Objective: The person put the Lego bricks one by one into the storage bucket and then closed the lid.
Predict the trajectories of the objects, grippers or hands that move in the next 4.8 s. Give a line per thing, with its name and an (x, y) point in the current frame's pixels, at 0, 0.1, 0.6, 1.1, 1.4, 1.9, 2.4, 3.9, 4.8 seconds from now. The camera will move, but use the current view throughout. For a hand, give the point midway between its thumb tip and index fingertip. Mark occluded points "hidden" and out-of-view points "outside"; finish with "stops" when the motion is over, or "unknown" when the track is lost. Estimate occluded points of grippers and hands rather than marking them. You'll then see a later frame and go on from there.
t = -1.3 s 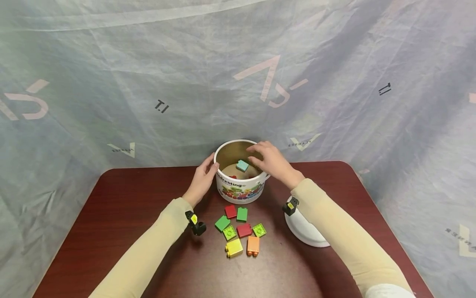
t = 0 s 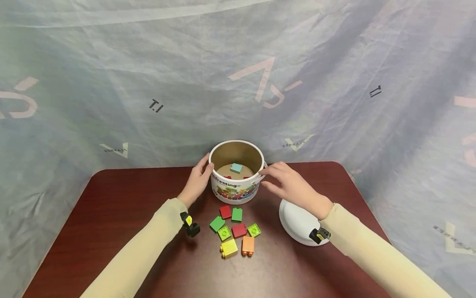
right hand: (263, 180) (263, 184) (263, 199) (260, 214) (259, 220) (259, 227) (257, 229) (256, 231) (259, 227)

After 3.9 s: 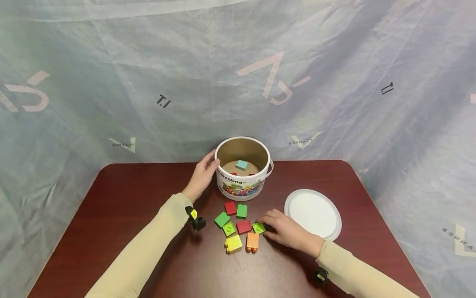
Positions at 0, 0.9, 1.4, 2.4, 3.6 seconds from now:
lime green Lego brick: (259, 228) (261, 224) (263, 210) (260, 176) (253, 154)
right hand: (260, 228) (264, 224) (265, 211) (262, 178) (255, 155)

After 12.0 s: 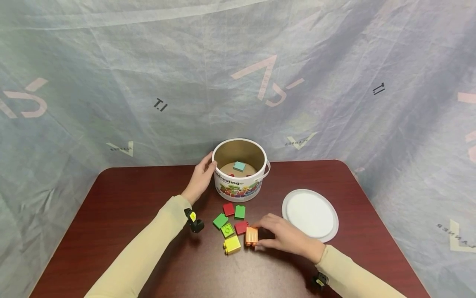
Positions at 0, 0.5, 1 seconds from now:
orange Lego brick: (251, 236) (254, 210) (255, 183)
right hand: (254, 237) (257, 212) (259, 186)

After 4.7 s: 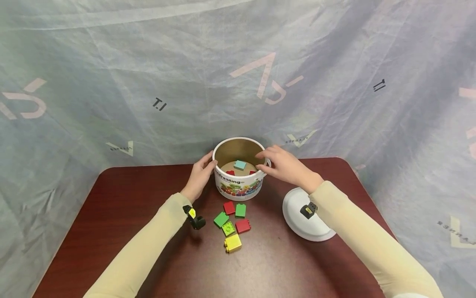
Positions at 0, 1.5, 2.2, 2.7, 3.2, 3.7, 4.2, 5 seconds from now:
red Lego brick: (242, 226) (242, 226) (242, 226) (242, 226) (242, 226) (245, 226) (248, 211) (251, 176)
right hand: (258, 163) (249, 216) (247, 227) (246, 228) (246, 228) (248, 227) (251, 213) (255, 178)

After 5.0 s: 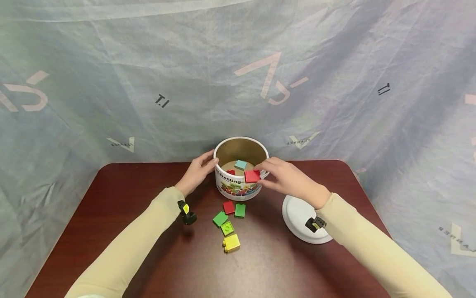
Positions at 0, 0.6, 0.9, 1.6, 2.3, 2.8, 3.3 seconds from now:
red Lego brick: (252, 176) (253, 163) (251, 160) (249, 156) (240, 175) hidden hidden
right hand: (257, 178) (257, 165) (255, 162) (253, 158) (252, 159) (255, 161) (255, 172)

